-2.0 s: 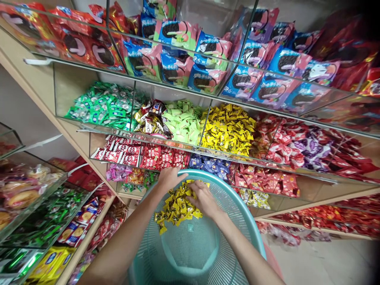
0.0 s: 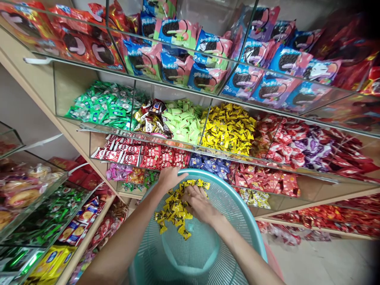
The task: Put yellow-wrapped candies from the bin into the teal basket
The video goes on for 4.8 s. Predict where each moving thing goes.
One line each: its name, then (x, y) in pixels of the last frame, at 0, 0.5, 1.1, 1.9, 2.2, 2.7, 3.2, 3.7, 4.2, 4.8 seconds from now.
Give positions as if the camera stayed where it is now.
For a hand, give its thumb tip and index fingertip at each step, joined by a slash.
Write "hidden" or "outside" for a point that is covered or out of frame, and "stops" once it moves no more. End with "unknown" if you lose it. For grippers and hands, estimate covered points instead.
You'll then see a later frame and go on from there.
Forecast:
teal plastic basket: (197, 234) (197, 234) (197, 234) (197, 234) (197, 233) (197, 233) (198, 233) (198, 233) (197, 231) (197, 224)
small pile of yellow candies: (178, 207) (179, 205) (180, 203) (179, 201) (180, 201) (180, 202) (180, 202) (180, 204) (179, 205) (186, 205)

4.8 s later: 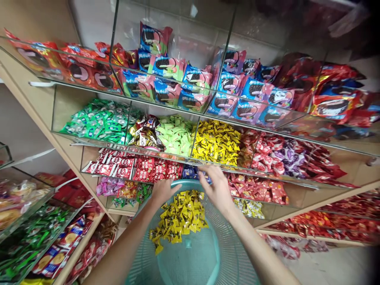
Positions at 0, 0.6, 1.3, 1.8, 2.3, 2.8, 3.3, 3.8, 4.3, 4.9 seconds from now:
teal plastic basket: (191, 239) (197, 230) (197, 227) (196, 227) (194, 224) (194, 225) (194, 227) (193, 229) (193, 229) (196, 228)
yellow-wrapped candy: hidden hidden hidden (216, 156) (215, 156) (216, 155) (205, 171) (191, 197) hidden hidden
right hand: (201, 175)/(196, 170) (211, 151)/(215, 151) (224, 146)/(222, 148) (217, 154)/(215, 158) (216, 153)/(214, 157) (216, 153)/(214, 157) (215, 170)/(212, 172) (192, 199)/(192, 202) (189, 190)/(189, 193) (221, 152)/(220, 155)

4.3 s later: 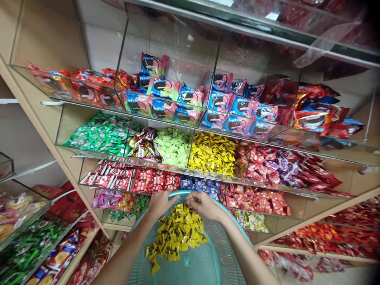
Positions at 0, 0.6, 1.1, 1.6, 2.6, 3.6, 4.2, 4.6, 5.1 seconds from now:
yellow-wrapped candy: hidden hidden hidden (215, 166) (197, 187) (184, 210) hidden hidden hidden
right hand: (187, 202)/(187, 205) (217, 163)/(217, 165) (212, 165)/(215, 169) (216, 164)/(216, 167) (204, 187)/(204, 190) (190, 214)/(188, 217) (204, 177)/(201, 178) (205, 162)/(206, 158) (202, 165)/(204, 162)

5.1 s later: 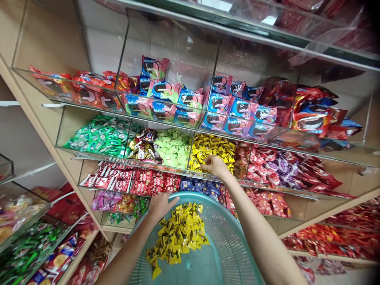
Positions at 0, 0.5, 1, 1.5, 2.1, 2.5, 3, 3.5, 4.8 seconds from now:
teal plastic basket: (196, 245) (196, 244) (196, 244) (194, 245) (192, 250) (192, 251) (192, 252) (192, 252) (197, 251)
yellow-wrapped candy: hidden hidden (203, 161) (202, 168) (186, 188) (179, 206) (177, 212) (177, 212) hidden
right hand: (201, 166)/(204, 164) (200, 166)/(202, 162) (203, 160)/(206, 165) (201, 169)/(203, 172) (189, 195)/(195, 190) (184, 207)/(183, 204) (181, 217)/(180, 215) (179, 216)/(182, 218) (206, 165)/(208, 164)

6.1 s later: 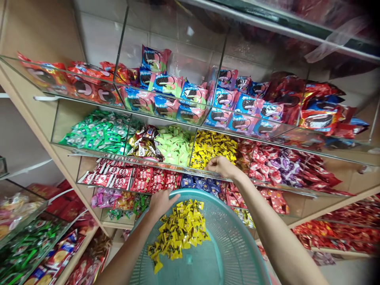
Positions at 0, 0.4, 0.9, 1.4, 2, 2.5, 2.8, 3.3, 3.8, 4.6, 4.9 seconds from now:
teal plastic basket: (198, 244) (198, 244) (197, 243) (194, 244) (193, 238) (193, 237) (193, 240) (194, 241) (196, 241) (197, 237) (196, 237)
yellow-wrapped candy: hidden (213, 159) (223, 158) (198, 181) (189, 193) (187, 195) (189, 204) (186, 207) hidden hidden hidden
right hand: (204, 168)/(209, 172) (211, 158)/(212, 162) (218, 156)/(220, 153) (199, 187)/(198, 175) (192, 197)/(187, 185) (190, 200)/(184, 188) (193, 207)/(188, 200) (189, 211)/(185, 206) (208, 168)/(204, 169) (212, 167)/(215, 168) (217, 164)/(217, 168)

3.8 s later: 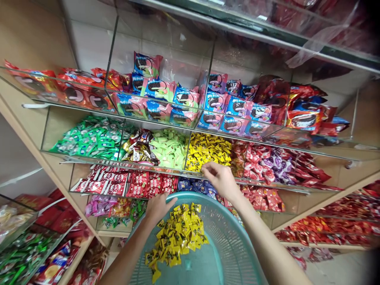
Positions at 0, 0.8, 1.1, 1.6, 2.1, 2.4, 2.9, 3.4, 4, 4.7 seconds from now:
yellow-wrapped candy: hidden hidden (211, 168) (208, 173) (192, 190) (190, 195) (187, 200) (191, 209) (192, 209) hidden
right hand: (203, 170)/(200, 171) (208, 169)/(212, 169) (212, 166)/(213, 170) (209, 170)/(207, 170) (192, 192)/(191, 188) (188, 200)/(187, 189) (189, 204)/(184, 194) (194, 211)/(188, 203) (194, 210)/(189, 201) (206, 172)/(208, 170)

